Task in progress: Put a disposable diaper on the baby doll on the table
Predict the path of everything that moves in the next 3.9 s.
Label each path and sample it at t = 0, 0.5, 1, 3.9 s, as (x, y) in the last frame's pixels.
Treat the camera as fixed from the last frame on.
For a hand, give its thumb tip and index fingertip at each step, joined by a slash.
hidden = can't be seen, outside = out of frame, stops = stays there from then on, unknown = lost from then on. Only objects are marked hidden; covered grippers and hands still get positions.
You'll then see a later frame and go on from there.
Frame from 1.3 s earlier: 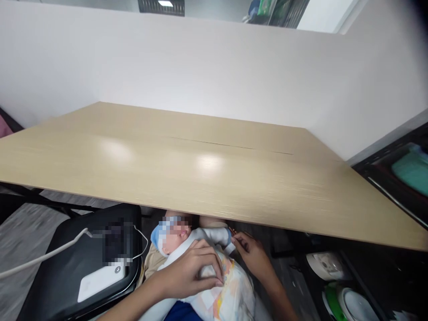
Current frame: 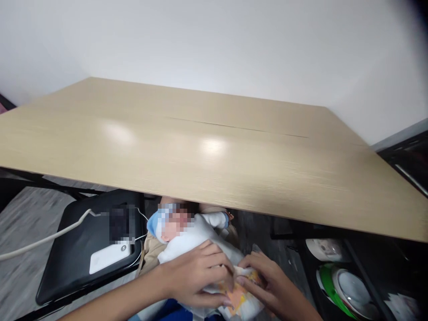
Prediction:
baby doll in white outfit: (206, 254) (208, 258) (209, 258) (188, 253)
white disposable diaper: (241, 294) (242, 294) (261, 298) hidden
left hand: (234, 311)/(232, 289) outside/(206, 318) outside (230, 320)/(233, 286)
right hand: (238, 277)/(239, 277) (248, 279)/(253, 285) (272, 278)/(263, 298) unknown

